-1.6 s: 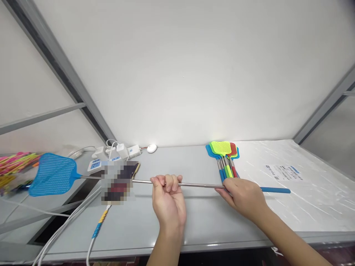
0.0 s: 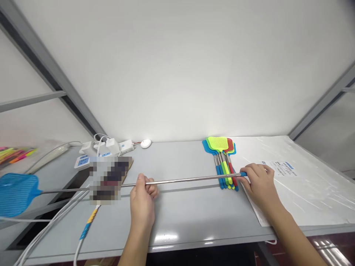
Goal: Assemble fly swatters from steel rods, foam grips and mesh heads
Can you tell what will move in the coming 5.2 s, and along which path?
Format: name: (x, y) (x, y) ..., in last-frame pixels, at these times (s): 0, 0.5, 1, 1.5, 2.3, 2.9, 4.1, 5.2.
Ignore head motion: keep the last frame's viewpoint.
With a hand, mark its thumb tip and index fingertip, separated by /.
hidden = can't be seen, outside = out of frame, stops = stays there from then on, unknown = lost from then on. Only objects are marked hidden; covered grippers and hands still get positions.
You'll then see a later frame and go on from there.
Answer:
blue telescopic fly swatter: (131, 185) (198, 184) (204, 180) (212, 182) (209, 211) (178, 213) (169, 200) (217, 163)
left hand: (145, 174)/(146, 191) (163, 178)/(167, 195) (115, 187)/(129, 182) (149, 190)/(159, 187) (114, 219)/(132, 206) (99, 227)/(116, 213) (125, 200)/(137, 187) (220, 156)/(226, 163)
right hand: (238, 175)/(240, 174) (218, 186)/(224, 187) (224, 181)/(229, 181) (215, 185)/(226, 188) (226, 212)/(223, 205) (212, 208)/(214, 206) (219, 204)/(218, 201) (222, 180)/(216, 175)

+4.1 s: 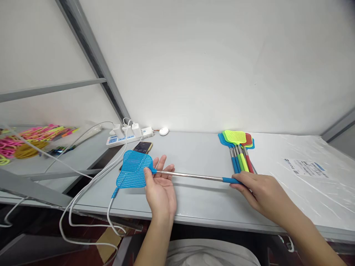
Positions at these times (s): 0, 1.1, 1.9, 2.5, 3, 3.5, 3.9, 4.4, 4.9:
blue telescopic fly swatter: (186, 175) (238, 146) (244, 142) (245, 143) (246, 144) (226, 147) (211, 159) (187, 157) (182, 142)
bunch of multicolored fly swatters: (238, 152) (238, 152) (238, 152) (238, 152) (239, 151) (225, 154) (211, 163) (189, 161) (184, 145)
left hand: (149, 168)/(159, 160) (240, 139)/(245, 148) (227, 150)/(229, 154) (231, 154)/(231, 158) (229, 161)/(235, 148) (226, 168)/(241, 149) (228, 180)/(224, 160) (208, 169)/(199, 156) (201, 148)/(195, 140)
right hand: (234, 186)/(233, 184) (240, 164)/(233, 160) (238, 146)/(242, 142) unknown

